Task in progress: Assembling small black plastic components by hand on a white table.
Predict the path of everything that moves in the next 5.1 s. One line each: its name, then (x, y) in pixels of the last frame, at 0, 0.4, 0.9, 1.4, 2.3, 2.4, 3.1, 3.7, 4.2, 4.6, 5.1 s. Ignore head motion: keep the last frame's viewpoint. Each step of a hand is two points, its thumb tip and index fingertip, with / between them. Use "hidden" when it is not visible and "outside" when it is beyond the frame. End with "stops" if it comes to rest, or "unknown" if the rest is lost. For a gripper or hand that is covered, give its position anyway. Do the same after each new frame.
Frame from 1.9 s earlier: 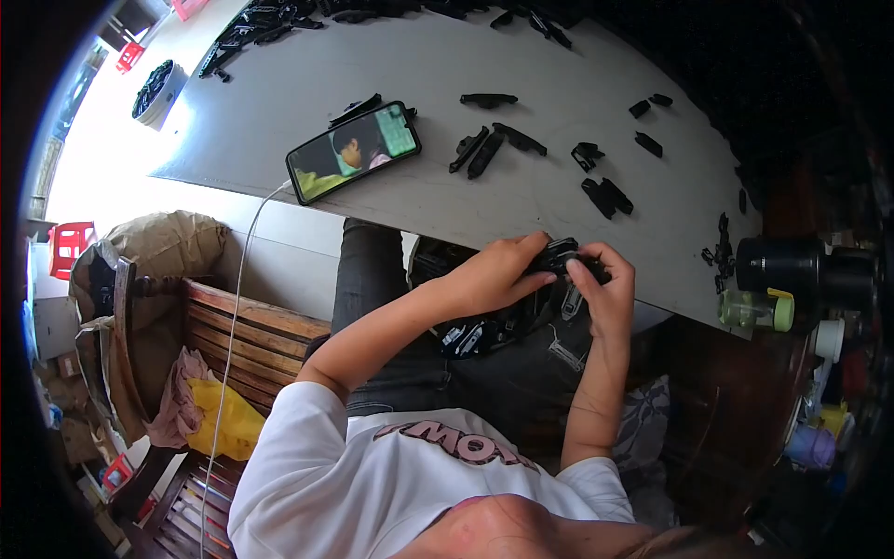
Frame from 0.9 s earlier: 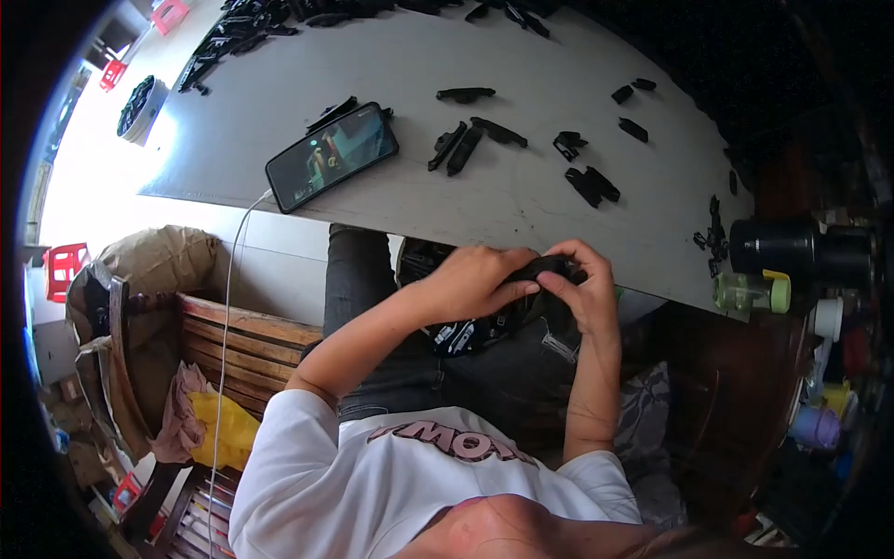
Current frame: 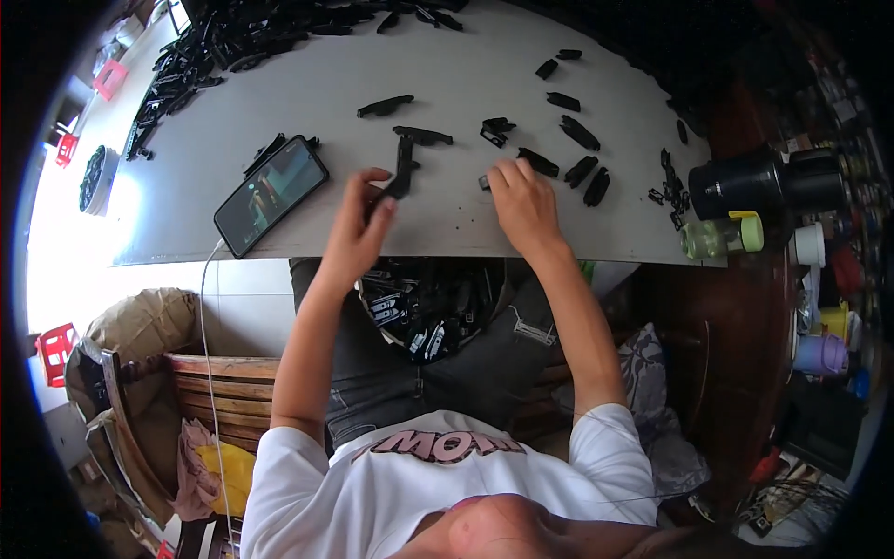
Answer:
long black plastic shell: (387, 193) (455, 218) (456, 224) (449, 218) (483, 203) (528, 199) hidden hidden hidden hidden hidden
long black plastic shell: (405, 158) (405, 158) (405, 158) (405, 158) (405, 158) (405, 158) (405, 158) (405, 158) (419, 172) (443, 173) (468, 179)
long black plastic shell: (423, 136) (423, 136) (423, 136) (423, 136) (423, 136) (423, 136) (473, 182) (468, 222) hidden hidden hidden
short black plastic cover: (538, 162) (538, 162) (538, 162) (538, 162) (538, 162) (538, 162) (509, 192) (501, 212) hidden hidden hidden
short black plastic cover: (499, 124) (499, 124) (499, 124) (499, 124) (499, 124) (499, 124) (499, 124) (499, 124) (475, 118) (462, 165) (487, 169)
left hand: (385, 200)/(383, 182) (440, 232)/(449, 209) (457, 236)/(460, 220) (452, 229)/(450, 217) (475, 212)/(473, 198) (456, 181)/(450, 162) (488, 213)/(467, 183) (469, 241)/(476, 219) (417, 185)/(409, 156) (451, 181)/(443, 167) (459, 184)/(456, 162)
right hand: (496, 187)/(489, 166) (473, 212)/(478, 202) (465, 216)/(476, 193) (498, 146)/(506, 143) (512, 199)/(504, 184) (560, 183)/(548, 175) (493, 200)/(499, 184) (480, 212)/(489, 199) (482, 128)/(480, 110) (459, 165)/(460, 157) (474, 170)/(479, 162)

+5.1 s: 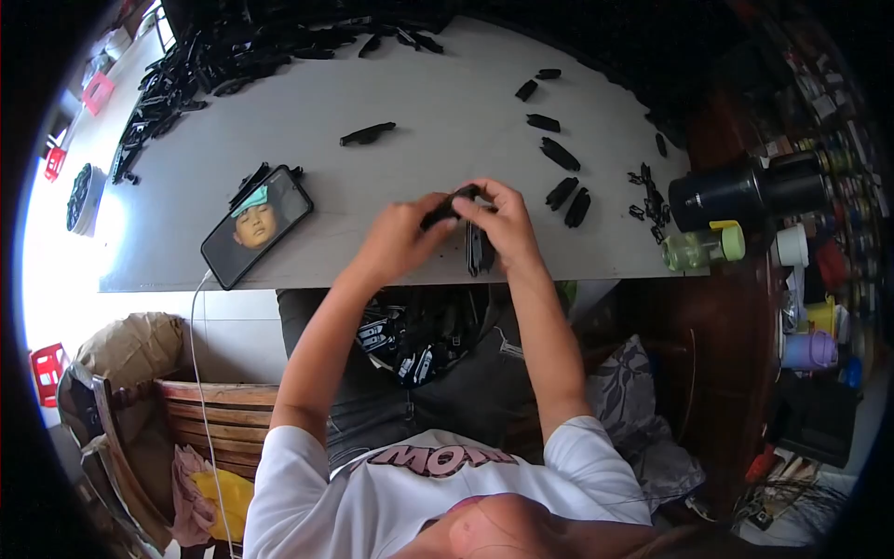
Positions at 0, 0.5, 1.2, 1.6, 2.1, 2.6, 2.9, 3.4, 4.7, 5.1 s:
long black plastic shell: (367, 134) (377, 126) (431, 172) (436, 171) hidden hidden hidden hidden hidden hidden
short black plastic cover: (543, 123) (542, 122) (455, 166) (454, 162) hidden hidden hidden hidden hidden hidden
short black plastic cover: (527, 89) (527, 89) (527, 89) (527, 89) (527, 89) (493, 107) (468, 122) (451, 129) (451, 129) (452, 122)
short black plastic cover: (548, 74) (548, 74) (548, 74) (548, 74) (548, 74) (491, 69) (449, 83) (435, 82) (443, 213) hidden
long black plastic shell: hidden hidden hidden hidden hidden (359, 55) (336, 95) (318, 117) stops
V-shaped pair of black shells: hidden hidden hidden hidden hidden (377, 46) (359, 82) (354, 92) stops
long black plastic shell: hidden hidden hidden hidden hidden hidden (418, 116) (404, 114) (436, 225) hidden
left hand: (440, 212)/(437, 190) (380, 146)/(369, 134) (444, 177)/(442, 168) (444, 180)/(452, 160) (372, 44)/(349, 23) (441, 74)/(427, 46) (412, 137)/(418, 97) (414, 152)/(412, 134) (446, 238)/(441, 211) (409, 150)/(411, 126)
right hand: (455, 198)/(460, 189) (545, 125)/(546, 113) (454, 167)/(447, 154) (449, 157)/(448, 140) (560, 93)/(562, 74) (482, 92)/(485, 79) (449, 111)/(448, 92) (447, 90)/(446, 77) (445, 218)/(450, 200) (460, 117)/(464, 108)

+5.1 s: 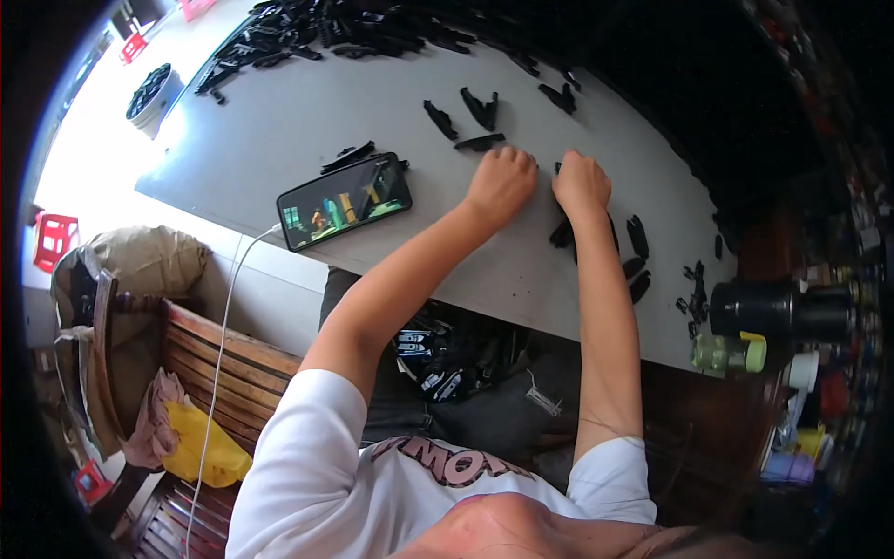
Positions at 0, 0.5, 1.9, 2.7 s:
short black plastic cover: (562, 173) (552, 228) hidden hidden
long black plastic shell: (520, 161) (530, 223) hidden hidden
left hand: (513, 183)/(522, 161) (541, 241)/(527, 224) (505, 267)/(512, 261) (498, 262)/(506, 258)
right hand: (568, 171)/(573, 163) (560, 220)/(562, 218) (620, 214)/(631, 208) unknown

